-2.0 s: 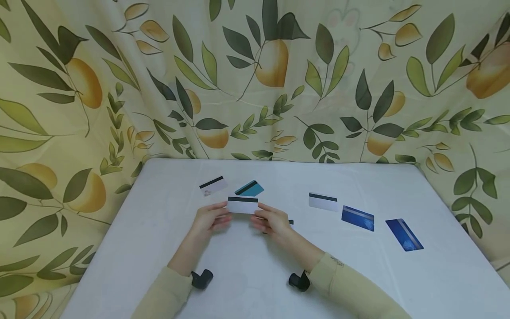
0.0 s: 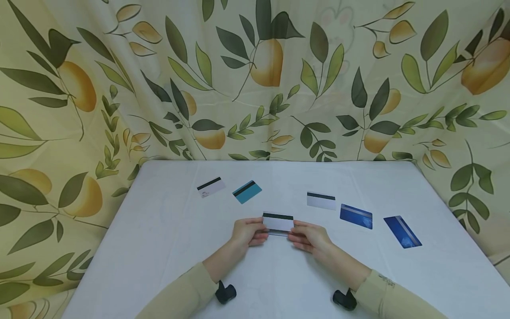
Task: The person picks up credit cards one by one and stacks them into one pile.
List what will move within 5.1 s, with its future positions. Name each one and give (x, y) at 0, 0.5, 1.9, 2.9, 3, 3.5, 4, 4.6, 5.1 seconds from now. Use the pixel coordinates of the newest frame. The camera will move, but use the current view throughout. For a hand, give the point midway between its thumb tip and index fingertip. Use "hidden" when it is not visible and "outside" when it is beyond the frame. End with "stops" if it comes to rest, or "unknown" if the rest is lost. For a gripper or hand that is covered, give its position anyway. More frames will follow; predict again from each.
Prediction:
left hand: (274, 222) (274, 225) (273, 227) (272, 227) (272, 227) (268, 223) (250, 202) (235, 193) (239, 195)
right hand: (301, 224) (301, 227) (299, 229) (299, 229) (299, 229) (303, 221) (295, 195) (281, 181) (278, 175)

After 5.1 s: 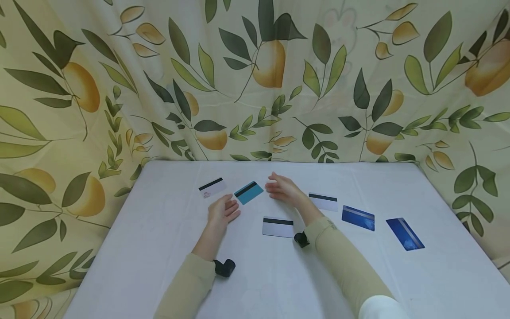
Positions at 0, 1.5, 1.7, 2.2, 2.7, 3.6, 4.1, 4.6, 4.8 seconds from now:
left hand: (240, 195) (244, 195) (243, 195) (243, 195) (244, 195) (247, 199) stops
right hand: (280, 176) (277, 177) (277, 178) (277, 177) (276, 178) (274, 185) (273, 192) stops

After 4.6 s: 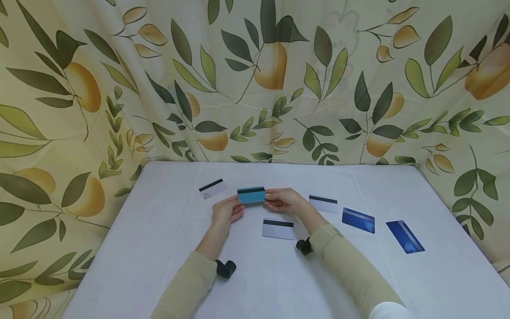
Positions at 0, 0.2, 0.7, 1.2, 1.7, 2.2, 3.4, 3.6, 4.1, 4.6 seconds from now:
teal card with black stripe: (252, 195) (254, 195) (260, 198) (268, 204) (275, 212) (279, 221) (279, 228) stops
left hand: (249, 199) (251, 199) (256, 201) (262, 207) (269, 213) (274, 222) (275, 229) stops
right hand: (274, 194) (276, 194) (284, 199) (291, 206) (299, 215) (303, 224) (303, 231) stops

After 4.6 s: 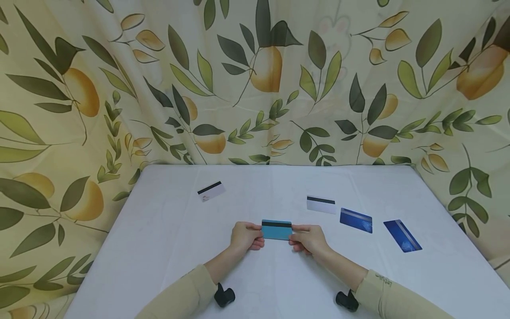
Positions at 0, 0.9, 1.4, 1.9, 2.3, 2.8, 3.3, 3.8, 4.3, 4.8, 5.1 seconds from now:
left hand: (272, 231) (272, 230) (271, 228) (255, 217) (228, 202) (204, 194) (195, 191) (194, 191) (199, 192) stops
right hand: (299, 231) (299, 231) (300, 229) (295, 211) (285, 197) (265, 188) (251, 178) (243, 176) (241, 175) (242, 177) (243, 178)

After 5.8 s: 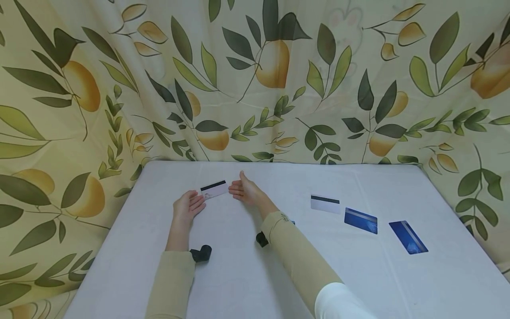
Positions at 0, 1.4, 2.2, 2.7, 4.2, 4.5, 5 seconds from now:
white card with pink print: (214, 190) (222, 197) (224, 200) (227, 198) (252, 203) (258, 208) (269, 215)
left hand: (205, 191) (213, 196) (221, 202) (226, 200) (247, 205) (253, 209) (264, 215)
right hand: (246, 178) (246, 189) (248, 195) (250, 197) (275, 204) (283, 209) (294, 217)

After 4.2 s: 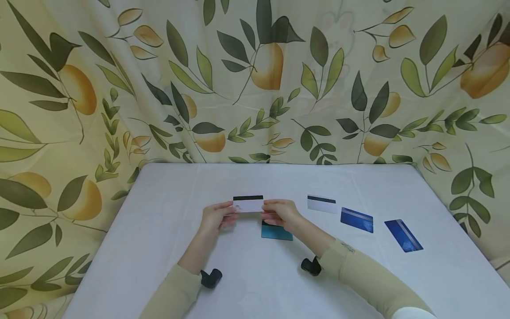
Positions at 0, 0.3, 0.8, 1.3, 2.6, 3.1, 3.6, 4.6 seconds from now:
white card with pink print: (249, 204) (255, 209) (266, 215) (274, 222) (277, 228) stops
left hand: (244, 206) (250, 209) (261, 216) (269, 221) (274, 229) stops
right hand: (272, 204) (279, 209) (290, 217) (298, 224) (301, 230) stops

